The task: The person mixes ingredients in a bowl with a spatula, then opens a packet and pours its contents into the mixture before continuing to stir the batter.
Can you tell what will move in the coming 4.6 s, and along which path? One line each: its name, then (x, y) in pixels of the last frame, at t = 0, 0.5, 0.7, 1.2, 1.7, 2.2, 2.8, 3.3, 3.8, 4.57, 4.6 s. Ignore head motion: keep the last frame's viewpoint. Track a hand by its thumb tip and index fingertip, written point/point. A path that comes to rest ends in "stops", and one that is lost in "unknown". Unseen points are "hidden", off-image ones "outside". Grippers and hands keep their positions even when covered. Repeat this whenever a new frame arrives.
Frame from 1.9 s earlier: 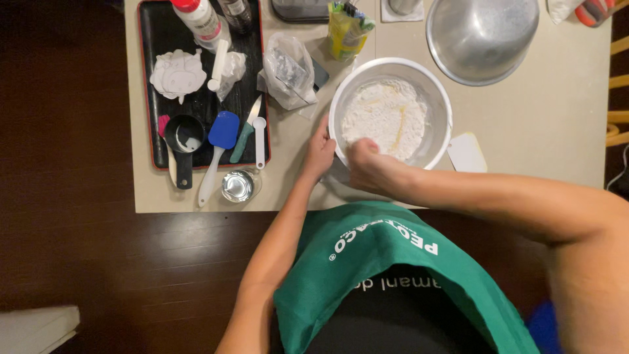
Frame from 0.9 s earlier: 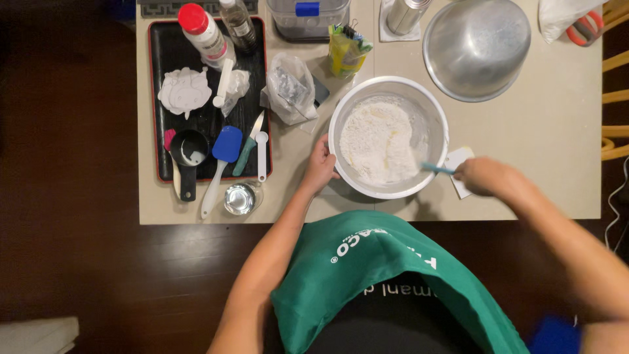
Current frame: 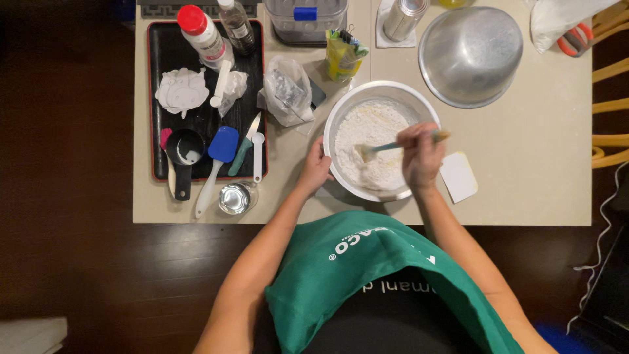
teal-handled spatula: (395, 146) (389, 132) (420, 146) (438, 137) (416, 127) (421, 142) (401, 140) (433, 128) (400, 143) (418, 153) (424, 152)
right hand: (433, 129)/(421, 131) (423, 115)/(416, 134) (461, 115)/(451, 132) (497, 109)/(476, 128) (471, 107)/(449, 127) (466, 99)/(455, 126) (437, 109)/(427, 128) (473, 95)/(460, 122) (452, 108)/(437, 127) (446, 128)/(435, 143) (447, 131)/(437, 144)

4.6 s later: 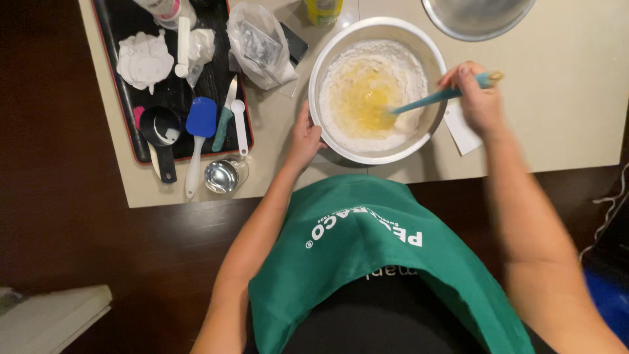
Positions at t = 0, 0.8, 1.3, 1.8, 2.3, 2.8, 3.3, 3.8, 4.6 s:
teal-handled spatula: (432, 98) (403, 122) (378, 149) (435, 50) (424, 74) (415, 96) (353, 126) (348, 133) (423, 81)
left hand: (319, 127)/(310, 95) (328, 129)/(317, 101) (329, 129)/(316, 102) (328, 124)/(318, 93) (327, 118)/(318, 87) (327, 117)/(320, 90) (326, 123)/(316, 97) (326, 125)/(317, 98) (317, 118)/(302, 85)
right hand: (460, 67)/(449, 85) (419, 140)/(409, 136) (401, 164)/(388, 151) (438, 40)/(459, 22) (341, 62)/(343, 52) (453, 95)/(456, 85) (366, 147)/(362, 133) (369, 158)/(364, 137) (459, 89)/(453, 81)

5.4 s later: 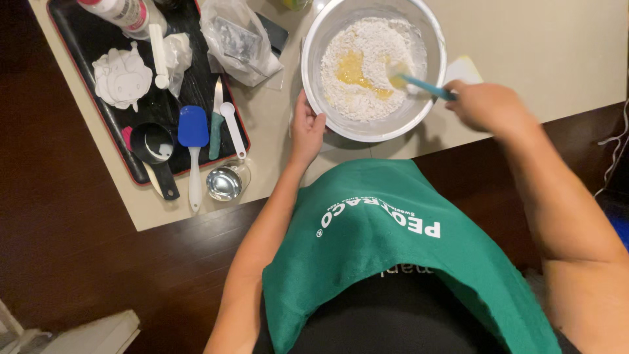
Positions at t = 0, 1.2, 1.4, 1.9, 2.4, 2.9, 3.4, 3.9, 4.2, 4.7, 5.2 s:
teal-handled spatula: (429, 88) (417, 93) (399, 55) (383, 67) (374, 93) (376, 106) (389, 106) (408, 106) (375, 62) (396, 45) (427, 95)
right hand: (457, 109)/(458, 96) (454, 97)/(433, 90) (427, 71)/(414, 61) (419, 86)/(401, 73) (418, 98)/(398, 85) (418, 112)/(396, 98) (430, 110)/(408, 98) (447, 106)/(421, 97) (408, 80)/(396, 68) (424, 59)/(417, 51) (463, 85)/(453, 80)

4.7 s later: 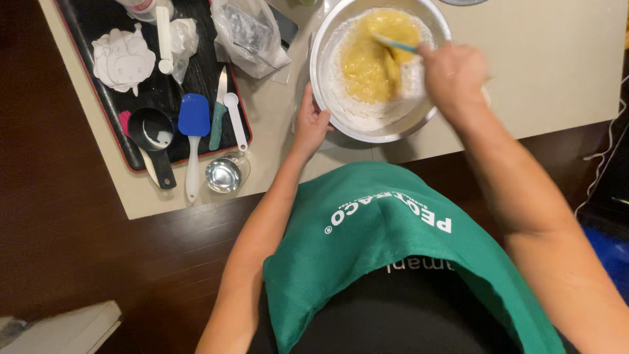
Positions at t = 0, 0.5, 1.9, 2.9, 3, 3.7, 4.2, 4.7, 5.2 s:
teal-handled spatula: (405, 47) (432, 98) (402, 1) (354, 14) (391, 6) (383, 128) (458, 74) (406, 57) (387, 111)
left hand: (326, 112)/(311, 80) (327, 111)/(309, 82) (334, 110)/(315, 79) (315, 60)/(313, 42) (317, 62)/(314, 46) (328, 97)/(323, 88) (331, 99)/(323, 84) (330, 102)/(317, 77) (330, 101)/(318, 77)
right hand: (432, 63)/(425, 55) (467, 90)/(457, 85) (416, 22)/(414, 19) (476, 47)/(468, 32) (485, 61)/(479, 45) (394, 131)/(388, 139) (474, 99)/(475, 96) (432, 71)/(422, 62) (425, 127)/(411, 114)

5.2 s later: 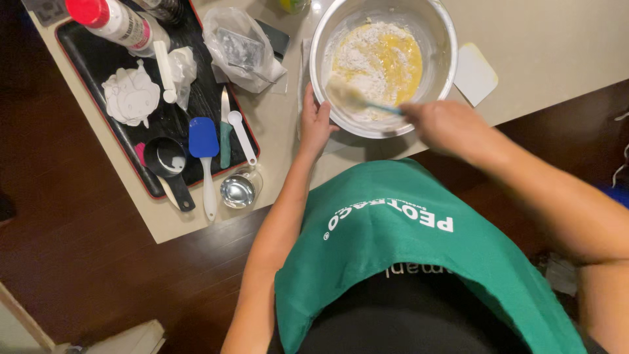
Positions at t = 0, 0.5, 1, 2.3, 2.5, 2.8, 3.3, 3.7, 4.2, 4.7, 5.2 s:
teal-handled spatula: (381, 107) (423, 49) (413, 113) (402, 46) (371, 101) (444, 68) (401, 114) (403, 32) (444, 59) (407, 114) (363, 101)
right hand: (422, 119)/(407, 107) (449, 65)/(447, 62) (448, 121)/(432, 109) (429, 56)/(428, 55) (406, 113)/(397, 96) (481, 74)/(470, 72) (435, 122)/(421, 107) (432, 39)/(430, 38) (478, 60)/(476, 62) (441, 118)/(431, 104) (401, 113)/(393, 97)

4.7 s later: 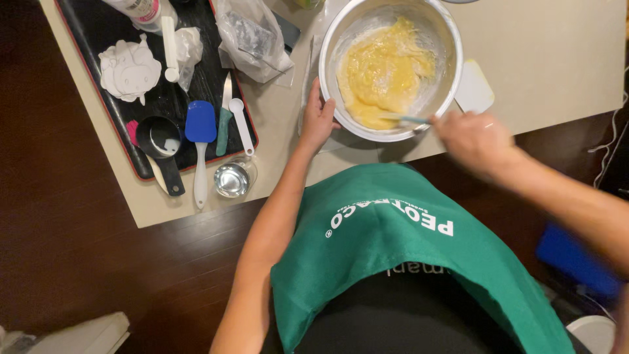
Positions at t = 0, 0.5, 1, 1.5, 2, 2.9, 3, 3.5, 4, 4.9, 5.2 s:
teal-handled spatula: (413, 120) (372, 104) (379, 63) (409, 38) (427, 40) (448, 60) (409, 62) (396, 76) (392, 107) (349, 90) (369, 9)
right hand: (446, 127)/(437, 113) (408, 119)/(402, 103) (410, 83)/(414, 85) (439, 53)/(438, 53) (451, 51)/(454, 55) (473, 69)/(465, 70) (433, 77)/(435, 77) (426, 94)/(422, 84) (426, 110)/(429, 109) (372, 61)/(372, 51) (433, 40)/(431, 37)

